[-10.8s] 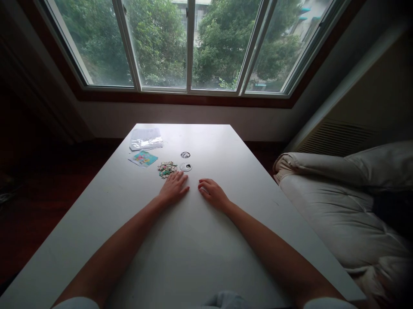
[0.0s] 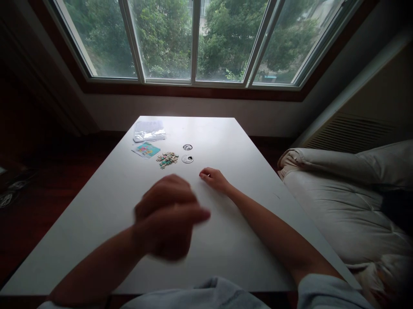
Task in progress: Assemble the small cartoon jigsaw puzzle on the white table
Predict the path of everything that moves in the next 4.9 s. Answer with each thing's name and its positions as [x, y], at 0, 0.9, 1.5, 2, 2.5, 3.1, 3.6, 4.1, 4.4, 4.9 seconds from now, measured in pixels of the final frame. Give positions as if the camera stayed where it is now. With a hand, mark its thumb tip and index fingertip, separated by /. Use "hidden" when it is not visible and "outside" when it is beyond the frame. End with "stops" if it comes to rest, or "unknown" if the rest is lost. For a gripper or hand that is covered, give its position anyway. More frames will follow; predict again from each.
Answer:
left hand: [191, 209]/[203, 199] [190, 183]/[190, 168] [190, 183]/[189, 168] unknown
right hand: [202, 174]/[200, 177] [194, 181]/[196, 168] stops

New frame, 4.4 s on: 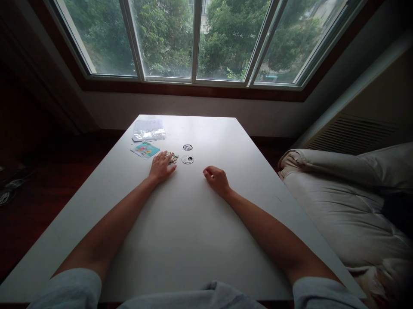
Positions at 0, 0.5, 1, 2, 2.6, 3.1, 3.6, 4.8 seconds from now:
pile of small jigsaw pieces: [170, 158] [173, 158] [183, 169] [182, 178] [177, 177] [190, 176] [192, 177] [188, 178]
turquoise cartoon picture sheet: [145, 150] [145, 150] [145, 150] [145, 150] [144, 158] [146, 161] stops
left hand: [175, 165]/[173, 155] [179, 164]/[179, 156] [187, 177]/[187, 166] [181, 162]/[184, 160] [163, 162]/[162, 158] [188, 180]/[188, 167] [187, 176]/[191, 170] [178, 165]/[180, 166]
right hand: [206, 171]/[204, 175] [203, 174]/[202, 178] [202, 174]/[202, 177] [188, 187]/[187, 171] [178, 183]/[177, 173] [193, 177]/[191, 170] [195, 180]/[194, 173] [204, 169]/[201, 169]

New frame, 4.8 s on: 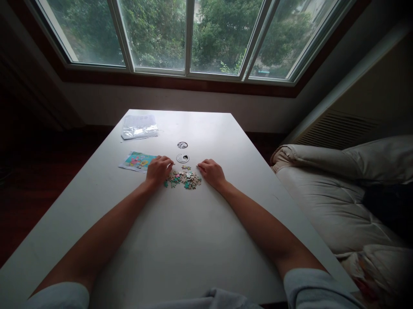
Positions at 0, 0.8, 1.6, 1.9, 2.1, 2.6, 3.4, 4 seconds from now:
left hand: [172, 165]/[174, 165] [184, 177]/[186, 175] [170, 165]/[172, 164] [165, 163]/[166, 163] [165, 164]/[166, 164] [185, 177]/[187, 175] [187, 173]/[188, 172] [186, 173]/[187, 174]
right hand: [200, 168]/[197, 168] [194, 175]/[191, 175] [199, 174]/[198, 174] [196, 177]/[195, 176] [196, 178]/[196, 178] [194, 178]/[196, 178] [204, 164]/[203, 166] [193, 179]/[191, 177]

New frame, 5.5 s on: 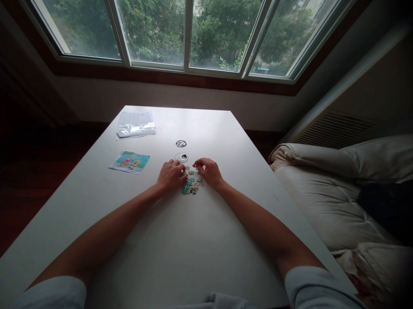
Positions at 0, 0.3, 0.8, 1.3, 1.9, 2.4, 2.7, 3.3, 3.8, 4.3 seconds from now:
left hand: [187, 174]/[185, 172] [186, 174]/[185, 172] [177, 166]/[178, 166] [176, 167]/[176, 167] [186, 174]/[188, 173] [189, 174]/[188, 176] [184, 171]/[184, 173] [188, 184]/[187, 181] stops
right hand: [198, 166]/[194, 167] [194, 167]/[192, 168] [191, 176]/[190, 173] [193, 176]/[193, 171] [190, 175]/[192, 172] [205, 164]/[207, 163] [200, 175]/[200, 176] [199, 178]/[200, 176] [204, 174]/[205, 172] [205, 174]/[205, 173]

